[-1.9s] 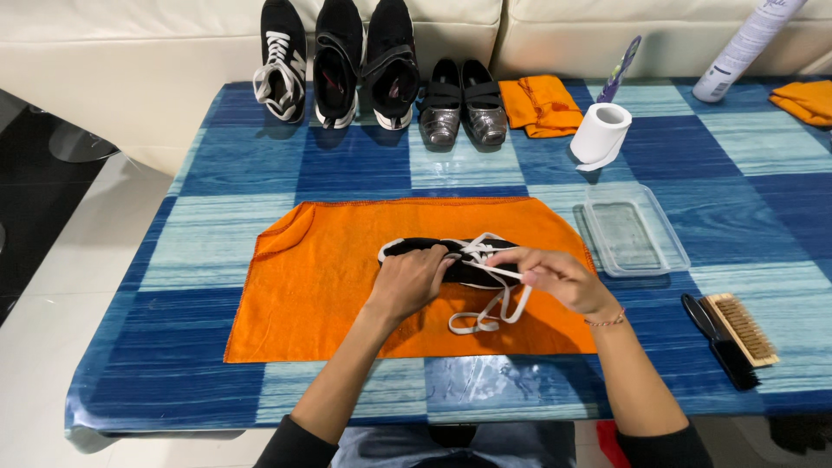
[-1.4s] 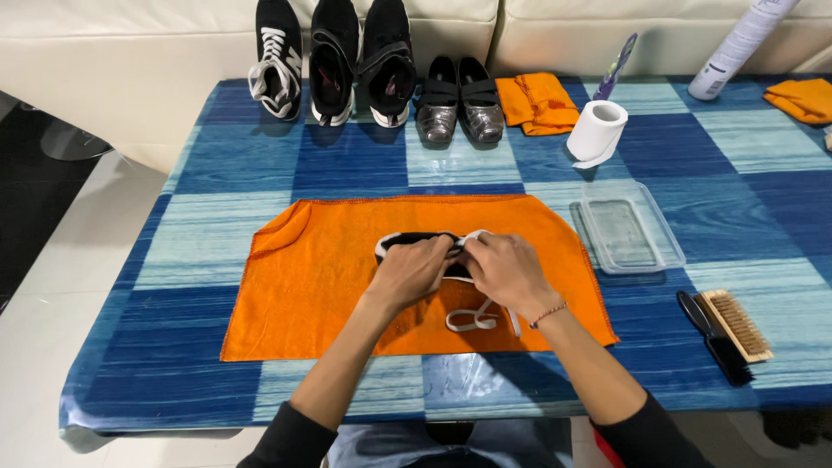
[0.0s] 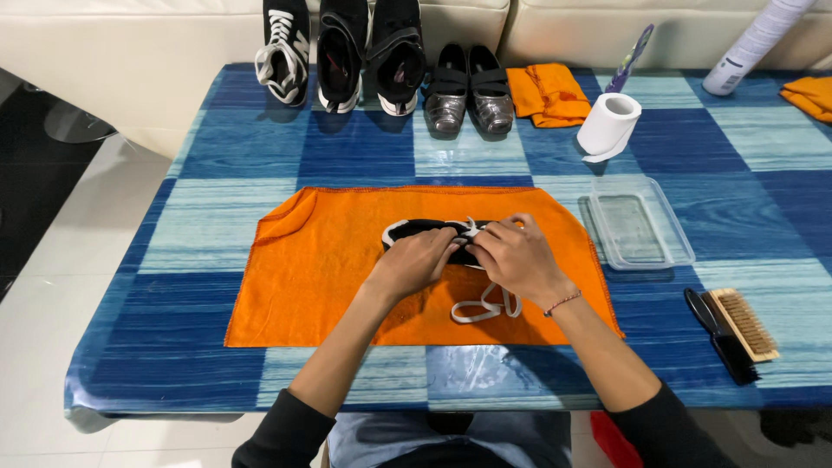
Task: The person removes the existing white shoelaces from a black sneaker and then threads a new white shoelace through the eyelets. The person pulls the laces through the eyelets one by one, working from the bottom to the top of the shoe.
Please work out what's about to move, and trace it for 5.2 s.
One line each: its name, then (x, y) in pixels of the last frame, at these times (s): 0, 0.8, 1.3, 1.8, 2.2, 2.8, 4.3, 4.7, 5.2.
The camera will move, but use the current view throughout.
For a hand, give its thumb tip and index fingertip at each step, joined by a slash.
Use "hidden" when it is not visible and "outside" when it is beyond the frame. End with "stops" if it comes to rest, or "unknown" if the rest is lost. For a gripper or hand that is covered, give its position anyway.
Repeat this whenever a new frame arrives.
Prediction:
black sneaker with white sole: (460, 244) (461, 241) (459, 243) (461, 242) (462, 243) (463, 243) (486, 242) (490, 245) (492, 250)
white shoelace: (486, 296) (493, 256) (485, 285) (499, 262) (501, 271) (481, 275) (481, 275) (471, 274) (467, 264)
left hand: (454, 247)/(453, 241) (454, 246)/(451, 242) (451, 244)/(442, 244) (452, 241)/(441, 243) (452, 250)/(444, 244) (418, 239)/(425, 232) (455, 268)/(434, 214) (459, 249)/(466, 216) (449, 237)/(451, 235)
right hand: (473, 245)/(479, 248) (490, 248)/(497, 250) (475, 248)/(481, 250) (545, 266)/(550, 278) (545, 262)/(556, 268) (497, 288)/(510, 233) (503, 243)/(515, 234) (511, 243)/(522, 242) (518, 248)/(524, 250)

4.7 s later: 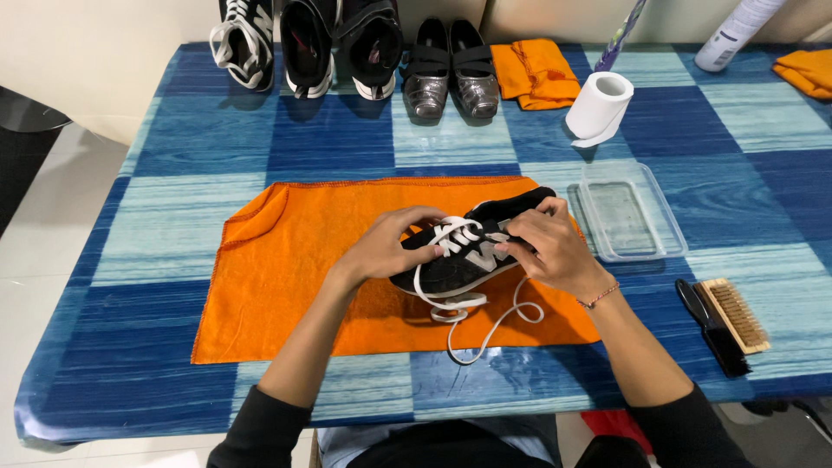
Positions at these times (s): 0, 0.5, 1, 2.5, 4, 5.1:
black sneaker with white sole: (474, 246) (477, 251) (476, 241) (550, 201) (479, 242) (477, 243)
white shoelace: (452, 292) (449, 277) (415, 273) (351, 222) (376, 268) (374, 270)
left hand: (441, 252)/(448, 214) (431, 237)/(433, 234) (389, 240)/(387, 234) (176, 238)/(196, 233) (468, 249)/(471, 237) (464, 240)/(462, 233)
right hand: (497, 243)/(509, 242) (505, 248)/(511, 250) (499, 236)/(509, 232) (582, 226)/(573, 202) (489, 243)/(501, 238) (490, 230)/(491, 234)

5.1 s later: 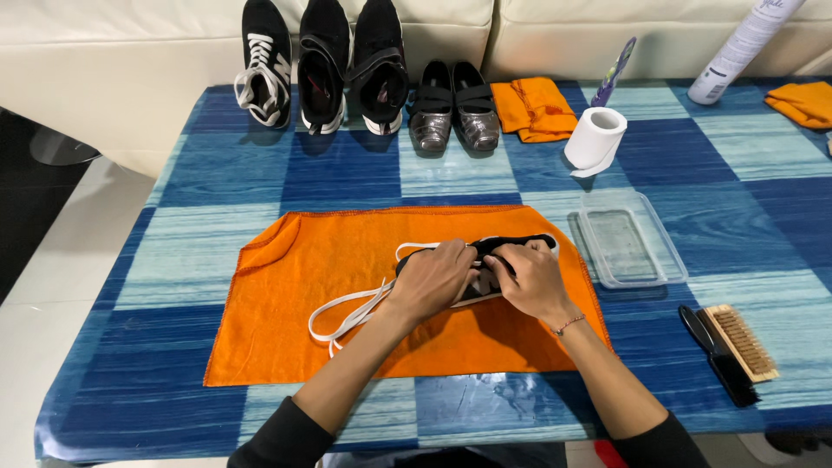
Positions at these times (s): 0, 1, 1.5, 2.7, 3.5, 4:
white shoelace: (377, 296) (377, 297) (376, 300) (428, 281) (378, 296) (430, 273)
left hand: (466, 268)/(464, 261) (465, 279)/(471, 277) (471, 276)/(471, 272) (421, 277)/(429, 268) (463, 266)/(459, 260) (400, 293)/(411, 281)
right hand: (490, 258)/(492, 262) (493, 254)/(495, 255) (489, 260)/(487, 257) (499, 249)/(500, 246) stops

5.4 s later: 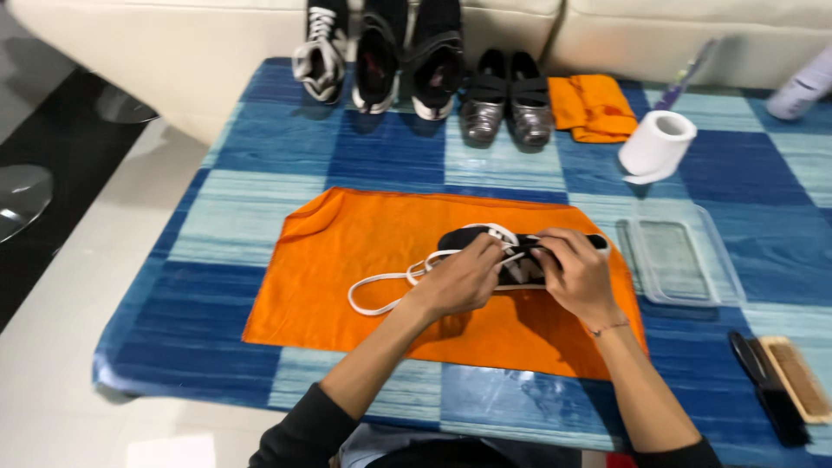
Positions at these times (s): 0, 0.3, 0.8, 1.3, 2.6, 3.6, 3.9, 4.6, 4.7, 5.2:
white shoelace: (426, 266) (478, 258) (503, 256) (465, 260) (504, 264) (468, 272) (468, 282) (494, 262) stops
left hand: (503, 266)/(502, 261) (457, 274)/(460, 263) (501, 282)/(485, 256) (501, 260)/(501, 262) (472, 277)/(456, 278) (455, 281)/(452, 259) (470, 272)/(471, 243) (498, 339)/(497, 299) (509, 354)/(509, 315) (493, 205)/(485, 186)
right hand: (537, 247)/(538, 244) (536, 243)/(542, 241) (536, 247)/(541, 245) (538, 245)/(539, 247) (538, 245)/(540, 248) (538, 248)/(541, 248) (538, 251)/(539, 246) (546, 237)/(543, 229) (543, 242)/(535, 233) (510, 296)/(544, 242)

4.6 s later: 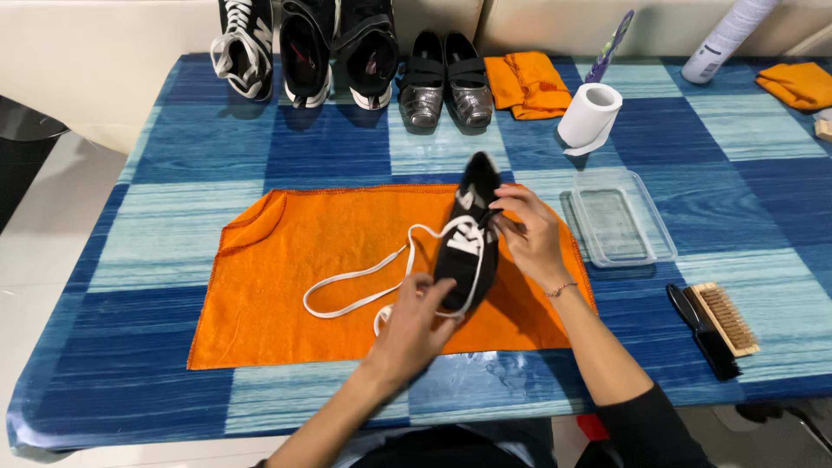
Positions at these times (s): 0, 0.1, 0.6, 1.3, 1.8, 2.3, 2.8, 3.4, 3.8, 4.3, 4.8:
black sneaker with white sole: (471, 237) (468, 244) (465, 245) (459, 241) (443, 242) stops
white shoelace: (416, 247) (416, 247) (416, 247) (416, 247) (416, 247) (438, 272) (441, 273) (474, 214) (461, 214) (467, 218) (460, 222)
left hand: (458, 322)/(452, 283) (470, 335)/(466, 297) (439, 189)/(430, 171) (389, 214)/(375, 213) (388, 233)/(365, 235) (388, 297)/(378, 289) (394, 321)/(397, 320) (391, 160)/(395, 149) (390, 206)/(392, 204) (420, 251)/(417, 236) (428, 242)/(421, 237)
right hand: (493, 215)/(489, 208) (491, 221)/(482, 213) (464, 279)/(492, 220) (514, 277)/(505, 205) (506, 265)/(480, 210) (472, 261)/(462, 255) (468, 254)/(467, 255) (472, 197)/(471, 193) (470, 211)/(465, 211) (473, 246)/(470, 237) (464, 240)/(471, 245)

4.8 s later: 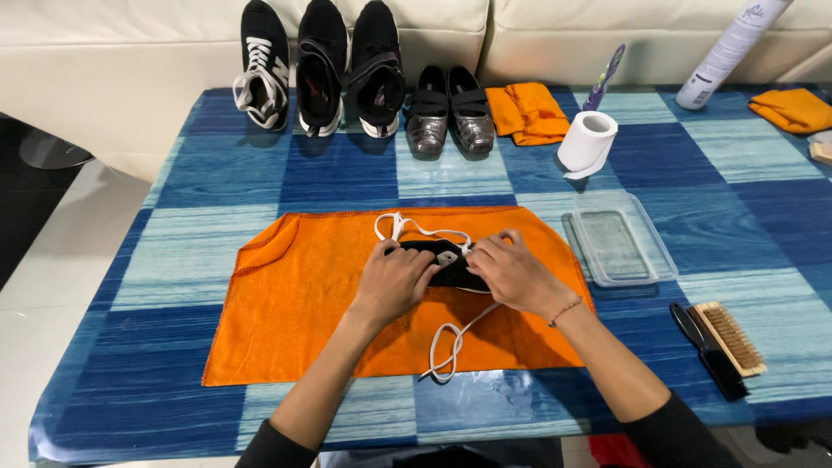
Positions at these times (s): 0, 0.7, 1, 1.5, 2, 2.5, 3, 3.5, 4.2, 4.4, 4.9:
white shoelace: (464, 248) (465, 250) (468, 255) (475, 259) (466, 251) (474, 258) (469, 257) (479, 262) (464, 261) (467, 261) (472, 267)
left hand: (435, 266)/(428, 262) (435, 265)/(425, 265) (435, 271)/(430, 262) (441, 273)/(431, 257) (439, 279)/(441, 251) (440, 280)/(432, 265) (438, 282)/(429, 271) (441, 277)/(432, 273) (431, 276)/(428, 275) (431, 278)/(426, 277) (431, 296)/(423, 278)
right hand: (470, 265)/(477, 269) (471, 268)/(480, 268) (473, 281)/(483, 271) (490, 275)/(494, 273) (472, 271)/(478, 271) (486, 282)/(496, 282) (475, 271)/(483, 277) (497, 271)/(496, 274) (467, 275)/(472, 277) (473, 276)/(479, 281) (483, 285)/(484, 283)

